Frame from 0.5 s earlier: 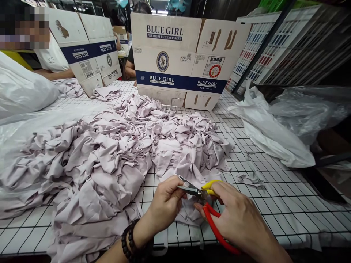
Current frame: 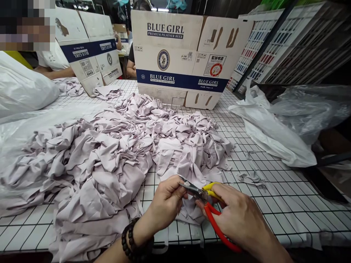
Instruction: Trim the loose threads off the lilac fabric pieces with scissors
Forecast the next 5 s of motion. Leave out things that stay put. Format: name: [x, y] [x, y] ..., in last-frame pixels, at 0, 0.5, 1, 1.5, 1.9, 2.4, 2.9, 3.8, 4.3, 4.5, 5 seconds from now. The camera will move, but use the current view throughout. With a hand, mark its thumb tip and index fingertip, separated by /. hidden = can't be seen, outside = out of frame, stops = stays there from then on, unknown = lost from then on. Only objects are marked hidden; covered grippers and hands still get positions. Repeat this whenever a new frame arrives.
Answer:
red and yellow handled scissors: [206, 198] [206, 199] [207, 199] [214, 194] [218, 182] [228, 151] [197, 163] [257, 227] [248, 208] [217, 198] [204, 178]
lilac fabric piece with straps: [189, 208] [190, 209] [189, 208] [193, 199] [191, 196] [192, 187] [183, 192] [186, 183] [187, 184] [187, 184] [185, 181]
left hand: [187, 184]/[186, 199] [190, 185]/[190, 198] [189, 185]/[188, 198] [192, 186]/[192, 199] [187, 171]/[184, 182] [177, 181]/[176, 180] [157, 171]/[157, 169] [200, 185]/[204, 188] [200, 193]/[204, 193] [202, 197]/[207, 202] [186, 186]/[193, 192]
right hand: [201, 199]/[213, 204] [202, 198]/[214, 206] [199, 203]/[216, 210] [201, 197]/[208, 204] [203, 178]/[212, 180] [212, 156]/[218, 159] [189, 167]/[192, 161] [222, 218]/[234, 228] [226, 203]/[232, 197] [201, 197]/[209, 194] [186, 182]/[197, 179]

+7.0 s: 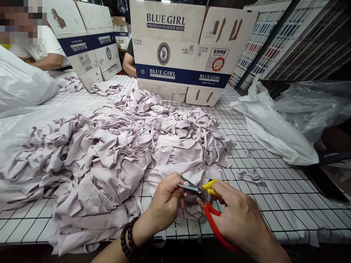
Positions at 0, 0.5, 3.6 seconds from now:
red and yellow handled scissors: [205, 197] [204, 198] [216, 112]
lilac fabric piece with straps: [189, 203] [188, 203] [201, 182]
left hand: [189, 184]/[189, 201] [187, 184]/[187, 201] [201, 158]/[201, 162]
right hand: [206, 200]/[212, 202] [202, 201]/[208, 203] [212, 100]/[214, 96]

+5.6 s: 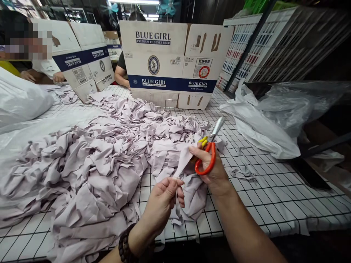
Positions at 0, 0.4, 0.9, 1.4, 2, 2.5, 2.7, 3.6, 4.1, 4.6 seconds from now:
red and yellow handled scissors: [209, 143] [202, 176] [194, 187] [197, 185] [200, 201] [199, 202] [200, 203] [200, 207] [199, 206] [217, 157]
lilac fabric piece with straps: [188, 183] [180, 186] [178, 188] [179, 188] [183, 192] [184, 197] [184, 197] [185, 196] [184, 194] [185, 183]
left hand: [179, 180]/[183, 186] [173, 187]/[179, 190] [172, 188]/[178, 194] [178, 188]/[181, 198] [179, 191]/[182, 205] [179, 193]/[180, 204] [179, 193]/[181, 204] [179, 194]/[184, 205] [179, 193]/[184, 205] [176, 194]/[182, 206]
right hand: [190, 146]/[198, 150] [186, 176]/[193, 183] [177, 191]/[181, 183] [180, 187]/[189, 189] [195, 205]/[201, 205] [196, 207]/[201, 206] [195, 206]/[202, 207] [195, 210]/[205, 215] [199, 212]/[209, 219] [207, 161]/[209, 154]

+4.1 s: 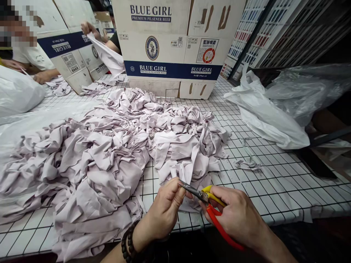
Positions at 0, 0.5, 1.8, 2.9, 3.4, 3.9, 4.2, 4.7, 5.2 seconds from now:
red and yellow handled scissors: [206, 199] [223, 148] [231, 193] [207, 181] [201, 186] [202, 190] [203, 191] [204, 190] [215, 182]
lilac fabric piece with straps: [190, 188] [190, 177] [188, 190] [187, 187] [186, 194] [186, 197] [188, 197] [188, 196] [191, 188]
left hand: [185, 188]/[190, 200] [181, 189]/[188, 200] [190, 177]/[195, 178] [177, 173]/[183, 182] [180, 181]/[183, 192] [181, 184]/[183, 195] [181, 184]/[185, 196] [181, 183]/[191, 193] [184, 182]/[189, 193]
right hand: [206, 205]/[216, 213] [212, 153]/[214, 146] [208, 190]/[214, 188] [194, 184]/[204, 183] [198, 190]/[205, 189] [198, 193]/[208, 194] [197, 196]/[212, 198] [200, 194]/[215, 200] [201, 194]/[204, 187]

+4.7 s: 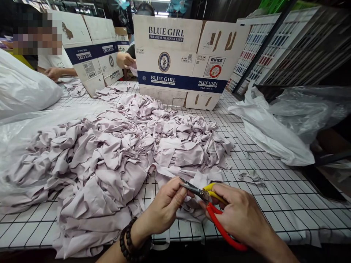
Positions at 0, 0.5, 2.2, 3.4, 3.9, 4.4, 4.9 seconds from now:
red and yellow handled scissors: [207, 198] [218, 191] [263, 158] [216, 154] [285, 33] [214, 154] [190, 188]
lilac fabric piece with straps: [192, 201] [195, 194] [199, 200] hidden hidden hidden hidden
lilac fabric piece with straps: hidden hidden hidden hidden [201, 105] [176, 162] [174, 174]
left hand: [186, 187]/[195, 199] [189, 186]/[193, 199] [230, 150]/[233, 166] unknown
right hand: [203, 201]/[218, 208] [204, 201]/[207, 195] [240, 156]/[243, 161] [214, 155]/[213, 155] [235, 54]/[240, 58] [201, 160]/[207, 161] [176, 196]/[185, 188]

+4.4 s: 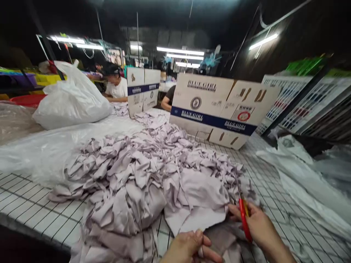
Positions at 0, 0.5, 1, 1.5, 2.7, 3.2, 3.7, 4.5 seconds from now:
red and yellow handled scissors: [242, 205] [214, 239] [213, 223] [226, 246] [223, 252] [223, 252] [246, 226] [188, 201]
lilac fabric piece with straps: [197, 201] [197, 214] [198, 209] [201, 207] [203, 210] [204, 211] [205, 220] [193, 237]
left hand: [203, 230]/[209, 247] [203, 240]/[208, 251] [199, 224]/[206, 238] [202, 224]/[205, 242] [205, 235]/[210, 250] [204, 235]/[209, 253] [199, 238]/[202, 257] outside
right hand: [226, 207]/[232, 211] [197, 244]/[207, 238] [194, 224]/[204, 226] [220, 260]/[225, 249] [216, 262]/outside [217, 256]/outside [227, 231]/[235, 230] [188, 208]/[186, 205]

